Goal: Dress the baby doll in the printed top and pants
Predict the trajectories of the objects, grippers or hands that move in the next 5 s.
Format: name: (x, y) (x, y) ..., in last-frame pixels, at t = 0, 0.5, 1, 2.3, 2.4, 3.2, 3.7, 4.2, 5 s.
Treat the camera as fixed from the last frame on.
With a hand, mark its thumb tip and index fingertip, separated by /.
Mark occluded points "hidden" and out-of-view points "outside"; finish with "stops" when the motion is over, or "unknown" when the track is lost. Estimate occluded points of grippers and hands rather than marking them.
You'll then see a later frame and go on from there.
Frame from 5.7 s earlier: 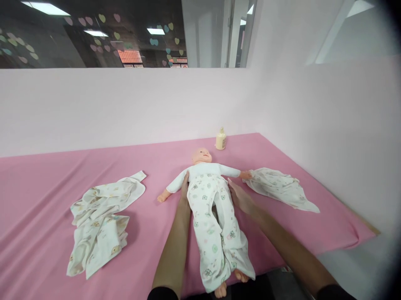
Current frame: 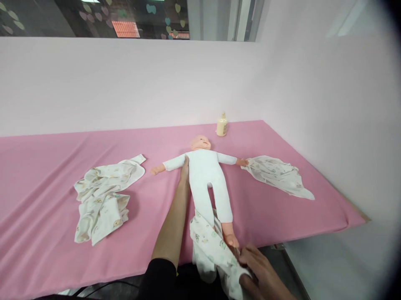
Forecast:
green-printed white baby pants: (216, 254) (223, 257) (240, 264) (225, 180) (227, 181) (234, 214) (227, 218) (221, 222) (220, 199)
baby doll with white body: (206, 173) (209, 191) (217, 225) stops

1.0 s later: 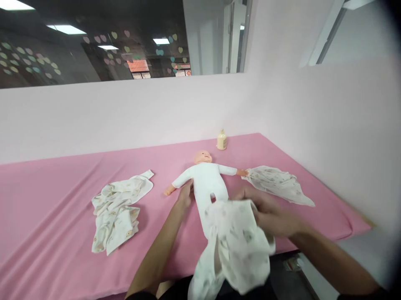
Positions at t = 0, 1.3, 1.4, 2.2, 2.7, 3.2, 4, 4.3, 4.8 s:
green-printed white baby pants: (233, 246) (221, 184) (222, 184) (225, 205) (221, 209) (218, 214) (217, 198) (214, 207) (226, 194)
left hand: (197, 176)/(202, 179) (197, 188)/(199, 175) (200, 193)/(205, 182) (226, 149)/(221, 137) (220, 159)/(225, 151) (212, 165)/(214, 164) (180, 172)/(186, 176) (189, 175)/(191, 178) (201, 157)/(198, 158)
right hand: (240, 212)/(240, 215) (254, 146)/(254, 153) (253, 145)/(253, 152) (219, 173)/(223, 149) (217, 185)/(213, 165) (216, 199)/(215, 182) (246, 167)/(251, 171) (242, 178)/(239, 181) (248, 167)/(245, 173)

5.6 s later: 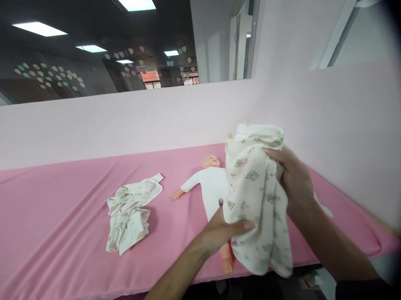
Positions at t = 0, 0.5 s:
green-printed white baby pants: (258, 200) (231, 238)
left hand: (255, 222)/(250, 197) (239, 232)/(243, 231)
right hand: (264, 148)/(252, 144) (244, 255)/(225, 212)

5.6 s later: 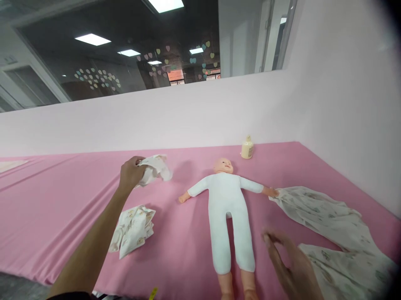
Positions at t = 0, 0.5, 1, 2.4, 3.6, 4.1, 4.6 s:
yellow-printed white baby top: (154, 169) (205, 245) (234, 198) (174, 204) outside outside outside
left hand: (146, 163)/(145, 160) (174, 202)/(184, 185) (171, 198)/(171, 194) (195, 183)/(208, 177) (193, 277)/(191, 285) outside/(144, 279) (72, 266)/(90, 259)
right hand: (266, 243)/(262, 234) (229, 198)/(216, 193) (293, 152)/(284, 147) (194, 221)/(190, 182) (240, 275)/(220, 273) (268, 264)/(264, 274) (231, 273)/(223, 279)

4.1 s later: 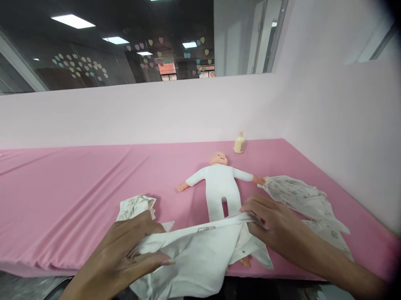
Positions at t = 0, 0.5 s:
yellow-printed white baby top: (197, 257) (174, 257)
left hand: (162, 253)/(162, 237) (109, 222)/(120, 220)
right hand: (256, 221)/(253, 227) (231, 221)/(225, 228)

